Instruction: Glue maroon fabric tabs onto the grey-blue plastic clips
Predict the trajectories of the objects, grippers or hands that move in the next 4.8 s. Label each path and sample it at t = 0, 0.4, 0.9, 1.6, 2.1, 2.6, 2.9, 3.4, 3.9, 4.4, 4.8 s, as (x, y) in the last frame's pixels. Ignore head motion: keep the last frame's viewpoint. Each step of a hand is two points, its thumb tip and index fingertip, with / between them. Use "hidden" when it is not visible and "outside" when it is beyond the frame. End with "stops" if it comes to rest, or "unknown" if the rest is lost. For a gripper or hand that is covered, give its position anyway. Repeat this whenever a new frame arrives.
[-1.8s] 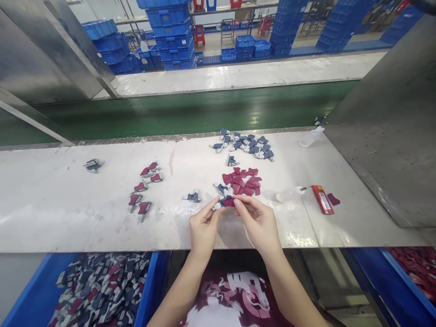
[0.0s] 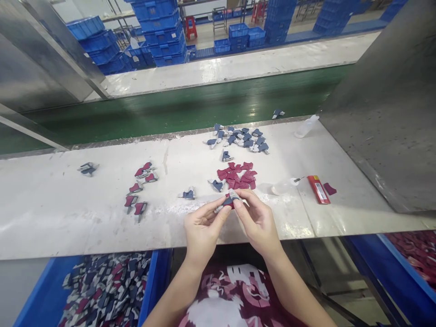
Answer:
grey-blue plastic clip: (230, 201) (230, 200) (225, 207) (230, 212) (215, 202) (161, 175) stops
maroon fabric tab: (228, 198) (228, 200) (227, 202) (229, 209) (218, 200) (160, 173) stops
grey-blue plastic clip: (278, 114) (278, 114) (278, 114) (278, 114) (278, 114) (278, 114) (278, 114) (217, 95) (230, 208) stops
translucent glue bottle: (283, 186) (283, 186) (283, 186) (283, 186) (283, 186) (283, 186) (283, 186) (298, 184) (331, 210) (263, 211) (261, 210)
left hand: (230, 207)/(226, 197) (227, 210)/(227, 200) (226, 207)/(225, 200) (230, 212)/(232, 208) (214, 199)/(215, 197) (156, 155)/(161, 157) (201, 127)/(202, 126) (207, 124)/(209, 120) (222, 202)/(230, 206) (232, 212)/(231, 207) (232, 211)/(231, 206)
right hand: (236, 201)/(230, 193) (233, 199)/(229, 195) (228, 214)/(234, 185) (235, 212)/(228, 208) (233, 211)/(235, 198) (284, 199)/(287, 192) (274, 199)/(271, 193) (279, 198)/(291, 181) (319, 205)/(329, 199) (256, 208)/(256, 204) (255, 207)/(254, 203)

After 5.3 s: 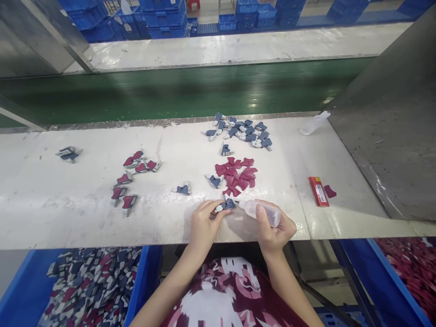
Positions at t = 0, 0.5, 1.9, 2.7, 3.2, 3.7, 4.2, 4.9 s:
grey-blue plastic clip: (227, 204) (226, 206) (224, 205) (216, 200) (211, 198) (220, 204) stops
maroon fabric tab: (236, 192) (236, 192) (236, 192) (234, 191) (232, 208) (243, 219) (222, 205) (225, 201)
translucent glue bottle: (262, 212) (265, 216) (284, 188) (281, 183) stops
left hand: (229, 208)/(228, 203) (229, 210)/(228, 204) (226, 209)/(224, 202) (218, 204)/(214, 191) (214, 202)/(210, 191) (221, 207)/(217, 194) (221, 208)/(218, 195) (221, 207)/(220, 197)
right hand: (257, 207)/(255, 204) (263, 209)/(258, 210) (272, 187)/(298, 188) (236, 192)/(233, 185) (230, 235)/(230, 212) (248, 223)/(245, 221) (226, 205)/(229, 203) (227, 204)/(227, 203)

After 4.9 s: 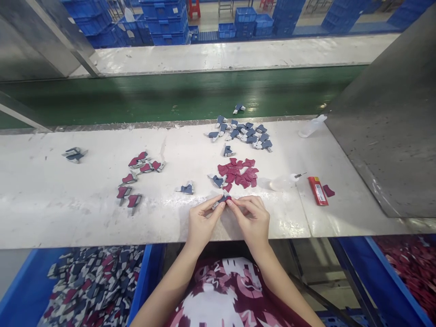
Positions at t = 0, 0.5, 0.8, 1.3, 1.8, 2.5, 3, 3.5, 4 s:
grey-blue plastic clip: (223, 199) (230, 203) (230, 202) (226, 205) (231, 214) (236, 210) (244, 200) (248, 203) (243, 206)
maroon fabric tab: (228, 199) (231, 206) (230, 198) (229, 204) (230, 210) (235, 204) (242, 196) (248, 199) (244, 203)
grey-blue plastic clip: (239, 108) (239, 108) (239, 108) (239, 108) (239, 108) (239, 108) (187, 110) (213, 140) (213, 159)
left hand: (225, 205)/(223, 195) (229, 210)/(230, 201) (227, 208)/(227, 199) (224, 211)/(229, 201) (226, 211)/(231, 213) (188, 129)/(189, 134) (193, 114)/(189, 109) (211, 143)/(219, 138) (243, 203)/(247, 204)
right hand: (231, 202)/(230, 202) (237, 200)/(230, 199) (233, 204)/(230, 196) (228, 207)/(227, 200) (229, 216)/(229, 211) (236, 209)/(241, 207) (244, 198)/(249, 199) (241, 205)/(254, 193) (244, 206)/(244, 212)

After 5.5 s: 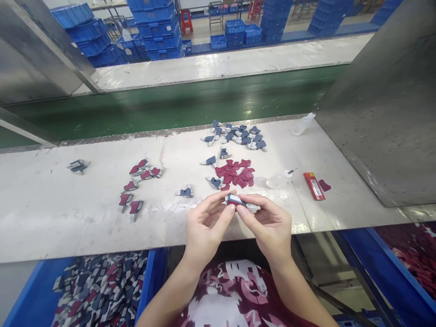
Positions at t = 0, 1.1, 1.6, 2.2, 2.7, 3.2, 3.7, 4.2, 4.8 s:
grey-blue plastic clip: (234, 201) (222, 201) (209, 213) (146, 186) stops
maroon fabric tab: (232, 205) (224, 205) (211, 217) hidden hidden hidden hidden hidden hidden
grey-blue plastic clip: (136, 209) (136, 209) (136, 209) (134, 211) (172, 209) (215, 206) (216, 204) stops
maroon fabric tab: (135, 207) (135, 207) (135, 207) (133, 209) (173, 208) (214, 202) (220, 204) stops
left hand: (234, 205)/(232, 192) (224, 202)/(224, 195) (209, 206)/(213, 203) (141, 201)/(134, 195) (162, 204)/(162, 198) (221, 213)/(215, 199) (215, 201)/(215, 196) (215, 201)/(214, 198) (219, 203)/(217, 198)
right hand: (238, 207)/(238, 199) (228, 207)/(228, 205) (216, 214)/(216, 215) (211, 215)/(209, 211) (206, 216)/(199, 200) (219, 211)/(212, 199) (227, 211)/(218, 204) (228, 209)/(214, 202) (228, 212)/(218, 207)

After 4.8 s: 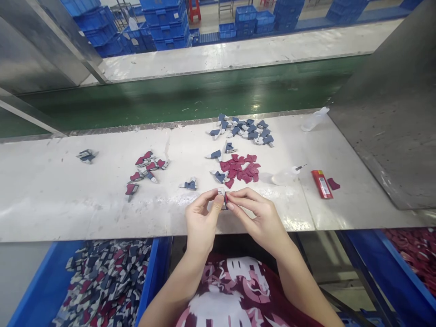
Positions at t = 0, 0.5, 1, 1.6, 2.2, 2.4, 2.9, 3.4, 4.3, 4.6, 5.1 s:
translucent glue bottle: (284, 176) (284, 176) (284, 176) (284, 176) (285, 194) (264, 206) (262, 201) (261, 201) (254, 198) stops
maroon fabric tab: (226, 199) (228, 199) (231, 198) (257, 192) (257, 192) (257, 192) hidden hidden hidden hidden hidden
right hand: (232, 205)/(222, 200) (232, 204)/(223, 197) (236, 201)/(226, 197) (270, 194)/(261, 185) (264, 193)/(286, 180) (251, 203)/(253, 194) (254, 196)/(253, 195) (254, 196)/(252, 194) (246, 195)/(245, 191) (244, 195)/(244, 190) (243, 194)/(243, 190)

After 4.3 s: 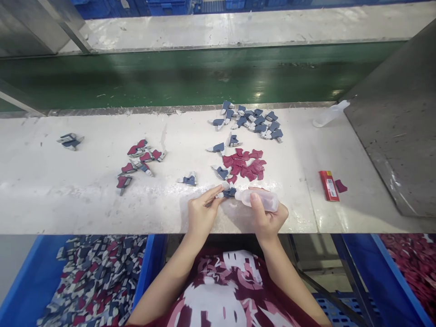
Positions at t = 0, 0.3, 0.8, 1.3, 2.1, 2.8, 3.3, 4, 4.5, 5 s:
translucent glue bottle: (260, 199) (258, 198) (256, 199) (257, 199) (266, 195) (266, 196) (270, 199) (270, 198) (275, 196) (301, 180)
right hand: (251, 195)/(249, 191) (249, 195)/(248, 190) (247, 194)/(247, 190) (248, 194)/(248, 190) (262, 189)/(257, 188) (261, 189)/(257, 189) (269, 191)/(260, 193) (268, 191)/(258, 194) (272, 191)/(266, 186) (289, 184)/(324, 183)

